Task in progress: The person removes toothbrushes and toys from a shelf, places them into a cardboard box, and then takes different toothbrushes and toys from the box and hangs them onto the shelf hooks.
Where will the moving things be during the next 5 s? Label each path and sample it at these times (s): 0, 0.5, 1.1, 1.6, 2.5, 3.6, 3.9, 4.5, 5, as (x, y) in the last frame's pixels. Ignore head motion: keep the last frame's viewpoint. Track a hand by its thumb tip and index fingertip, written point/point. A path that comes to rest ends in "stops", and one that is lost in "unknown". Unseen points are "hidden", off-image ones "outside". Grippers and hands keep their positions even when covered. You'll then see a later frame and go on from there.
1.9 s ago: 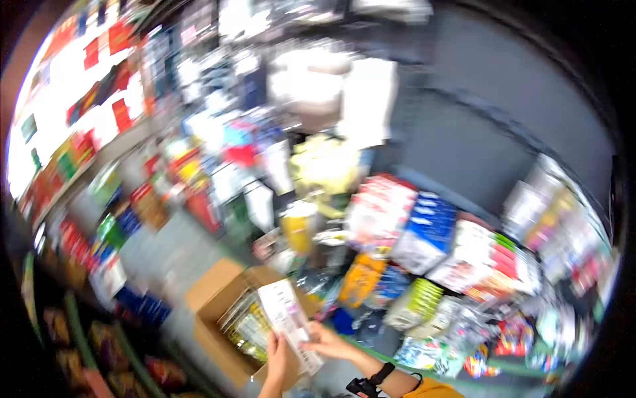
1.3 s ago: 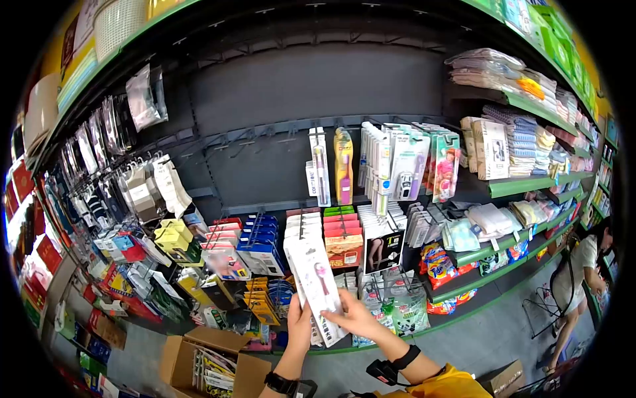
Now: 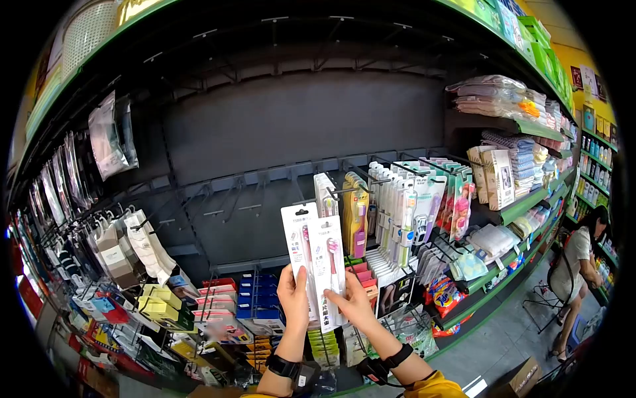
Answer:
white pack with pink toothbrush: (302, 256) (306, 227) (305, 199) (305, 199) hidden hidden hidden hidden hidden
white pack with pink toothbrush: (330, 271) (323, 251) (322, 262) (304, 247) (296, 213) stops
left hand: (303, 267)/(302, 261) (297, 239)/(297, 242) (287, 234)/(283, 231) (298, 251)/(300, 249) (290, 237)/(276, 230) outside outside outside outside
right hand: (328, 290)/(334, 272) (328, 272)/(338, 256) (329, 280)/(337, 260) (310, 271)/(319, 251) (312, 264)/(320, 244) outside outside outside outside

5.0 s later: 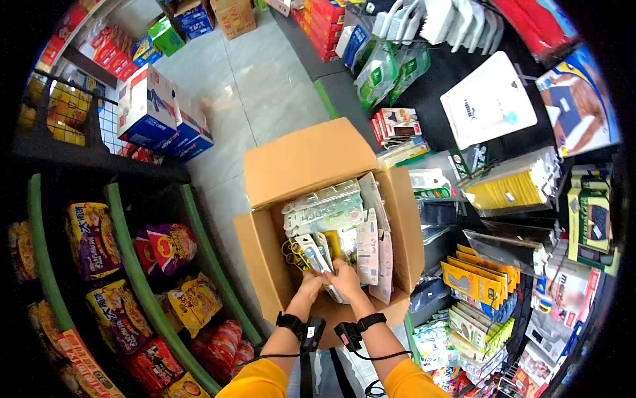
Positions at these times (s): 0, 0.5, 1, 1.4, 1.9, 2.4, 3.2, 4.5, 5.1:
white pack with blue toothbrush: (324, 259) (399, 330) hidden hidden hidden hidden hidden hidden hidden
white pack with blue toothbrush: (314, 261) (372, 314) hidden hidden hidden hidden hidden hidden hidden
left hand: (330, 276)/(318, 267) (388, 342)/(368, 312) unknown
right hand: (325, 270)/(333, 265) (396, 335)/(397, 323) unknown

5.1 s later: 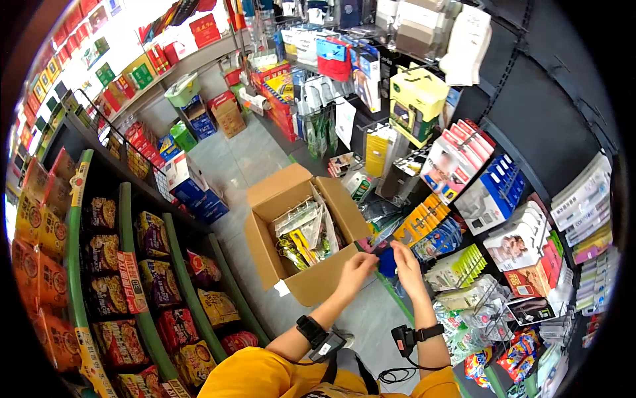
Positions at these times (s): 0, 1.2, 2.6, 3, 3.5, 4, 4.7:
pink penguin toothbrush pack: hidden (311, 225) (298, 232) (295, 236) (302, 238) (305, 211) (369, 252)
green doll toothbrush pack: hidden hidden hidden hidden hidden (311, 206) (385, 233)
rounded blue children's toothbrush pack: hidden hidden hidden hidden hidden (303, 218) (367, 257)
left hand: (373, 256)/(374, 255) (308, 228)/(309, 236) (293, 233)/(290, 232) (291, 236)/(289, 237) (297, 238)/(295, 238) (296, 225)/(295, 221) (343, 268)/(345, 254)
right hand: (396, 248)/(393, 244) (308, 238)/(306, 236) (325, 247)/(324, 244) (328, 245)/(333, 237) (314, 240)/(319, 228) (300, 238)/(300, 229) (364, 278)/(385, 267)

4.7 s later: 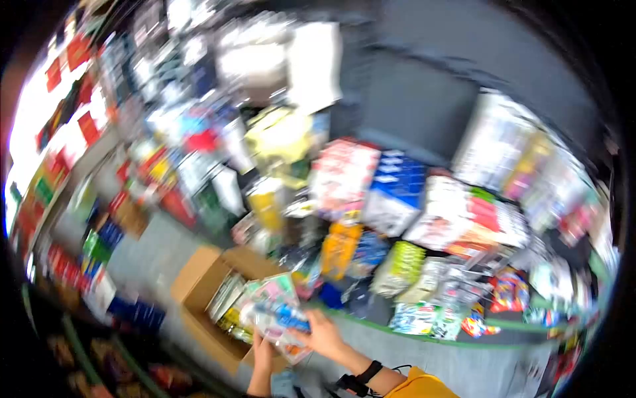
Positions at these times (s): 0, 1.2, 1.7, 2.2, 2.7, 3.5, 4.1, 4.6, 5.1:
pink penguin toothbrush pack: (278, 313) (552, 246) (546, 236) (541, 243) (529, 248) (521, 257) (515, 256) (518, 257) (535, 252)
green doll toothbrush pack: (281, 291) (580, 222) (570, 211) (562, 215) (549, 218) (544, 235) (538, 232) (539, 231) (557, 220)
rounded blue children's toothbrush pack: (276, 320) (582, 226) (572, 202) (571, 208) (567, 211) (558, 212) (557, 193) (558, 192) (567, 231)
left hand: (265, 339)/(260, 326) (550, 241)/(547, 236) (544, 234)/(541, 224) (539, 241)/(535, 230) (528, 244)/(524, 233) (517, 248)/(523, 245) (509, 248)/(515, 240) (513, 243)/(515, 233) (534, 245)/(530, 234)
right hand: (285, 338)/(298, 319) (583, 230)/(579, 237) (574, 208)/(570, 217) (572, 217)/(568, 223) (568, 223)/(565, 218) (559, 227)/(556, 224) (558, 205)/(556, 203) (559, 204)/(556, 205) (566, 248)/(561, 235)

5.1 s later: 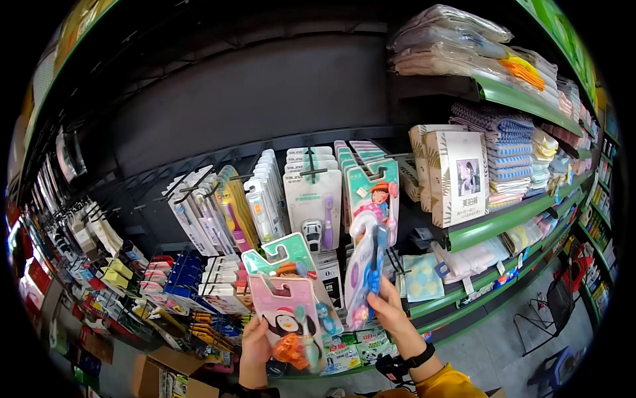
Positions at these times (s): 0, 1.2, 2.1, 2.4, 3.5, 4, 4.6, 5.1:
pink penguin toothbrush pack: (288, 320) (317, 304) (274, 264) (262, 263) (316, 232) (308, 215) (308, 220) (308, 224)
green doll toothbrush pack: (296, 277) (388, 213) (377, 207) stops
rounded blue children's toothbrush pack: (366, 269) (401, 219) (392, 261) (367, 246) hidden hidden hidden hidden
left hand: (264, 317)/(274, 300) (293, 301)/(301, 286) (253, 270)/(257, 262) (238, 272)/(240, 260) (294, 228)/(294, 221) (289, 220)/(290, 215) (304, 242)/(282, 226) (292, 243)/(286, 231)
right hand: (364, 298)/(357, 278) (408, 236)/(399, 225) (389, 287)/(387, 273) (363, 266)/(364, 254) (329, 268)/(328, 257) (340, 272)/(332, 264) (337, 281)/(336, 267) (337, 276)/(338, 260)

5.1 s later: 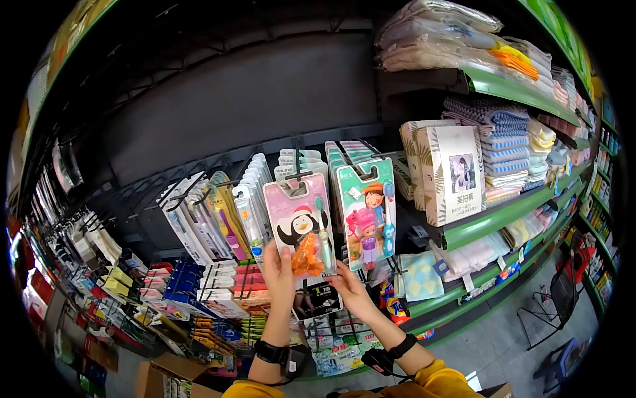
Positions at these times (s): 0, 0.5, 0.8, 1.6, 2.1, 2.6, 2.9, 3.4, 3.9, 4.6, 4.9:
pink penguin toothbrush pack: (301, 227) (253, 257) (249, 258) (293, 241) (299, 220) (279, 207) (278, 207) (301, 222) (303, 228) (277, 213) (277, 211)
rounded blue children's toothbrush pack: hidden (306, 218) (307, 219) (378, 247) (344, 246) (308, 227) (309, 233) (426, 242) (424, 245) (310, 227) (310, 230)
left hand: (285, 247)/(279, 235) (242, 279)/(239, 269) (236, 279)/(236, 269) (273, 260)/(273, 250) (287, 240)/(286, 231) (287, 244)/(284, 226) (289, 242)/(289, 229) (286, 244)/(286, 235) (284, 249)/(285, 238) (286, 242)/(285, 229) (281, 250)/(278, 234)
right hand: (333, 279)/(334, 262) (319, 268)/(331, 247) (307, 256)/(319, 246) (370, 289)/(372, 286) (351, 286)/(353, 284) (324, 261)/(326, 261) (326, 267)/(328, 266) (406, 274)/(410, 271) (411, 280)/(414, 278) (327, 262)/(330, 262) (327, 261)/(331, 262)

